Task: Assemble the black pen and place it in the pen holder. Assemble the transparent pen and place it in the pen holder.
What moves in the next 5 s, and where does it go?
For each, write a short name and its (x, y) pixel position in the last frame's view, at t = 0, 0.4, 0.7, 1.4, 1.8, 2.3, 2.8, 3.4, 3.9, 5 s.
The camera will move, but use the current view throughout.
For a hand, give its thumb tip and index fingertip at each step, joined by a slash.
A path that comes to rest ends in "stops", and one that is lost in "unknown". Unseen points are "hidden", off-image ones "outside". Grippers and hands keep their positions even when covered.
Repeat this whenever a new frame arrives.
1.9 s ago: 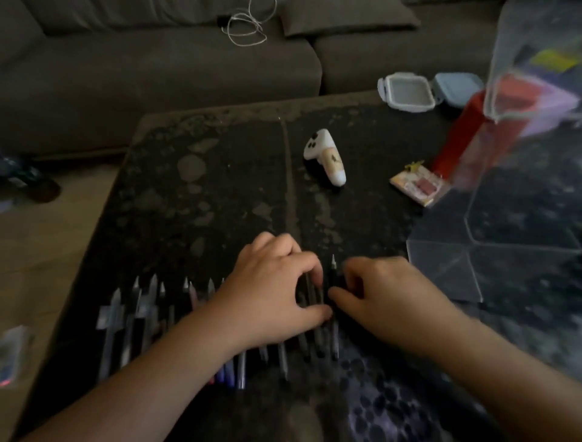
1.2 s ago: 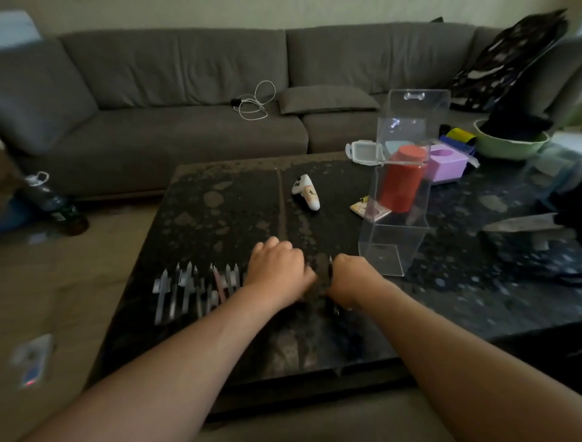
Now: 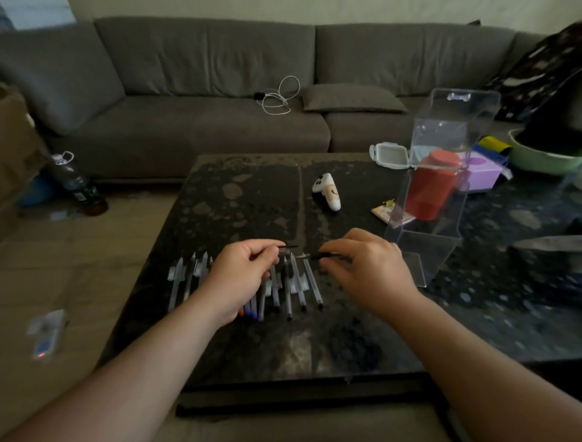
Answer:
black pen: (329, 256) (331, 253) (331, 255) (324, 261) (309, 259) (438, 197) (397, 250) (413, 249) stops
transparent pen: (313, 281) (313, 281) (313, 281) (313, 281) (313, 281) (313, 281) (313, 281) (313, 281) (334, 263) (317, 256)
black pen cap: (286, 247) (291, 249) (295, 252) (295, 258) (300, 258) (450, 180) (405, 228) (434, 227) stops
transparent pen cap: (304, 283) (304, 283) (304, 283) (304, 283) hidden hidden hidden hidden hidden (292, 255)
left hand: (272, 245)/(286, 241) (282, 245)/(293, 240) (285, 247)/(296, 243) (288, 258)/(297, 250) (303, 261)/(307, 252) (326, 268)/(332, 259) (320, 273)/(328, 264) (312, 281)/(303, 267) (322, 282)/(310, 275) (287, 257)/(294, 250)
right hand: (323, 259)/(318, 248) (327, 255)/(324, 245) (325, 257)/(321, 247) (315, 261)/(314, 260) (310, 262)/(300, 255) (446, 192)/(440, 190) (415, 214)/(408, 220) (317, 283)/(312, 272) (338, 282)/(341, 272) (325, 258)/(319, 252)

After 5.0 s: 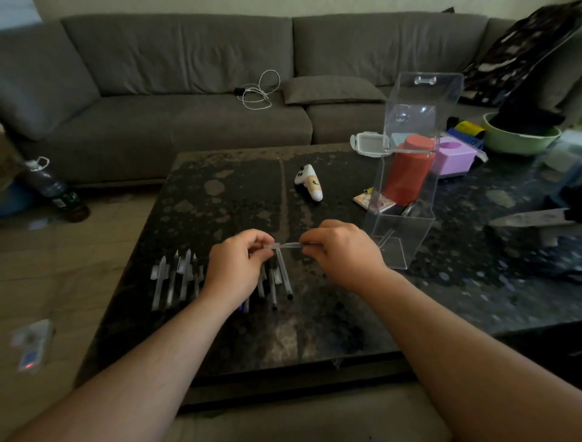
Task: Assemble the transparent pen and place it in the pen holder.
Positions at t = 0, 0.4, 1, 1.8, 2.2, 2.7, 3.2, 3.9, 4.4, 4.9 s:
transparent pen: (298, 245) (295, 246) (291, 248) (390, 210) (383, 234) (393, 231) stops
transparent pen: (284, 272) (284, 272) (284, 272) (284, 272) (284, 272) (278, 260) (325, 248) (301, 249) (295, 252) (354, 191)
transparent pen cap: (274, 246) (284, 248) (285, 250) (391, 182) (400, 195) (410, 211) stops
transparent pen cap: (277, 276) (277, 276) (277, 276) (277, 276) (277, 276) hidden hidden (275, 250) (284, 251) (351, 161)
left hand: (268, 248)/(274, 240) (276, 247)/(281, 239) (279, 251)/(283, 241) (315, 257)/(324, 246) (268, 258)/(290, 253) (284, 273)/(279, 262) (288, 257)/(299, 256) (274, 253)/(278, 244) (276, 253)/(282, 246) (308, 239)/(308, 223)
right hand: (306, 246)/(300, 241) (293, 245)/(296, 244) (289, 246)/(288, 246) (388, 193)/(393, 176) (391, 191)/(383, 180) (284, 278)/(283, 275) (328, 266)/(332, 257) (302, 250)/(299, 244) (293, 250)/(293, 248) (349, 182)/(352, 150)

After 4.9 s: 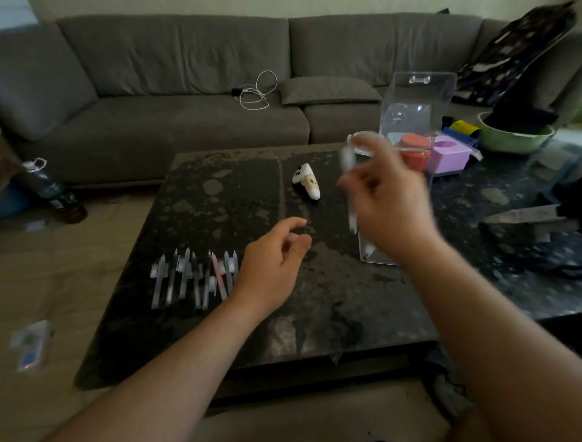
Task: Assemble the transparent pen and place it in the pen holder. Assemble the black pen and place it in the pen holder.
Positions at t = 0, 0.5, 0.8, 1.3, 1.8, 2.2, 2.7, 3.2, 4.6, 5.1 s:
transparent pen: (350, 187) (381, 224) (378, 237) (377, 227) (377, 227) (377, 227) (377, 227) (377, 227) (377, 227) hidden
black pen: (271, 282) (271, 282) (271, 282) (271, 282) (284, 257) (307, 248) (297, 241) (300, 241) (408, 181) (377, 222)
transparent pen cap: (347, 159) (382, 196) (380, 199) (377, 204) (377, 204) (377, 204) (377, 204) (377, 204) (377, 204) hidden
black pen cap: hidden hidden hidden (262, 269) (261, 269) (267, 252) (267, 243) (272, 239) (420, 160) (378, 206)
left hand: (306, 235)/(306, 220) (330, 261)/(332, 260) (327, 261)/(328, 261) (260, 263)/(257, 255) (276, 273)/(263, 252) (266, 247)/(264, 244) (263, 242)/(272, 239) (256, 237)/(269, 231) (314, 248)/(314, 233) (317, 257)/(323, 243)
right hand: (345, 179)/(348, 147) (383, 197)/(387, 198) (382, 198)/(378, 202) (279, 266)/(277, 262) (290, 273)/(292, 268) (312, 255)/(308, 252) (297, 242)/(288, 237) (297, 242)/(290, 235) (410, 170)/(414, 158) (390, 202)/(381, 183)

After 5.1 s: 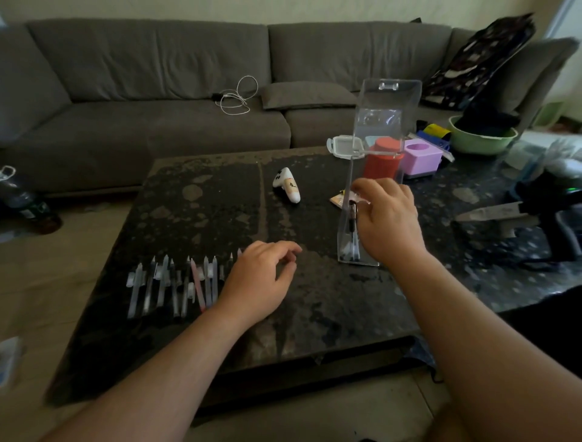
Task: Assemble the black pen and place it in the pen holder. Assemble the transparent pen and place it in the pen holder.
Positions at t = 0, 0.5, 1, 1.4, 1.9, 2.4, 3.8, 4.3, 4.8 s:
transparent pen: (219, 275) (219, 275) (232, 257) (262, 261) (272, 247) (261, 250) (261, 242) (364, 207) (353, 226)
transparent pen cap: (235, 283) (235, 283) (244, 281) (251, 277) (256, 259) (244, 254) (256, 239) (368, 189) (356, 202)
left hand: (295, 259)/(301, 245) (236, 275)/(226, 261) (250, 278)/(241, 267) (267, 280)/(248, 272) (258, 262)/(255, 265) (244, 256)/(245, 251) (260, 246)/(260, 236) (296, 262)/(300, 258) (280, 265)/(287, 260)
right hand: (363, 203)/(355, 186) (241, 278)/(244, 254) (251, 277)/(252, 275) (280, 276)/(281, 256) (280, 248)/(276, 246) (272, 246)/(266, 241) (265, 238)/(262, 239) (362, 197)/(371, 182) (363, 208)/(353, 188)

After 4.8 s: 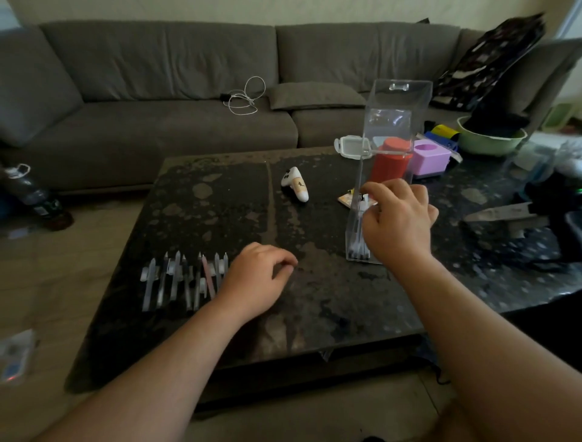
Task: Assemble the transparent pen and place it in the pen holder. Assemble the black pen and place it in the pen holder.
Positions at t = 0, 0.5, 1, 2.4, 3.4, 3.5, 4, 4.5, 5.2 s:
black pen: (237, 289) (237, 289) (268, 276) (268, 243) (267, 248) (267, 243) (405, 168) (363, 217) (373, 235)
black pen cap: hidden (235, 271) hidden (241, 243) (254, 249) (255, 244) (414, 152) (362, 198) (366, 218)
left hand: (290, 261)/(297, 256) (234, 270)/(234, 254) (246, 269)/(248, 261) (230, 239)/(237, 235) (248, 247)/(252, 236) (251, 243)/(252, 228) (288, 248)/(290, 236) (310, 255)/(319, 240) (210, 255)/(213, 238)
right hand: (373, 206)/(363, 186) (244, 282)/(244, 271) (280, 275)/(275, 263) (276, 243)/(269, 243) (262, 247)/(267, 246) (267, 242)/(268, 242) (399, 187)/(418, 138) (365, 210)/(359, 205) (232, 285)/(228, 284)

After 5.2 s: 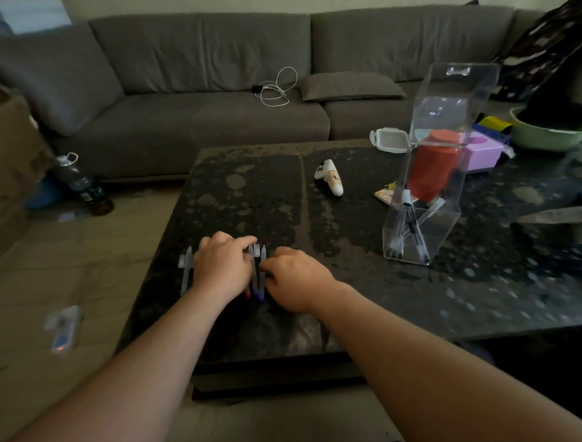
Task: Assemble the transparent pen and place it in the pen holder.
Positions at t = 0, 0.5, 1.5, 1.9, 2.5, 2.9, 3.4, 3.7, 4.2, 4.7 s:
transparent pen with blue end: (262, 273) (307, 293) (307, 244) (306, 246) (302, 250) (371, 163) (426, 219) (397, 223) (370, 233) (372, 224)
transparent pen cap: (256, 251) (258, 250) (282, 243) (291, 246) (294, 251) (369, 154) (421, 199) (400, 196) (385, 210) (388, 204)
clear plastic pen holder: (435, 168) (435, 168) (435, 168) (435, 168) (435, 168) (435, 168) (435, 168) (423, 173) (382, 170) (382, 170)
left hand: (246, 246)/(248, 229) (262, 248)/(257, 233) (278, 246)/(276, 242) (283, 248)/(286, 243) (290, 254)/(293, 250) (328, 246)/(324, 237) (354, 271)/(353, 255) (347, 269)/(348, 256) (300, 254)/(307, 252) (250, 259)/(245, 252)
right hand: (267, 278)/(263, 276) (296, 273)/(294, 267) (307, 244)/(303, 242) (305, 246)/(301, 242) (299, 249)/(302, 248) (375, 165)/(370, 164) (427, 198)/(424, 204) (397, 219)/(400, 223) (374, 210)/(378, 203) (262, 284)/(258, 277)

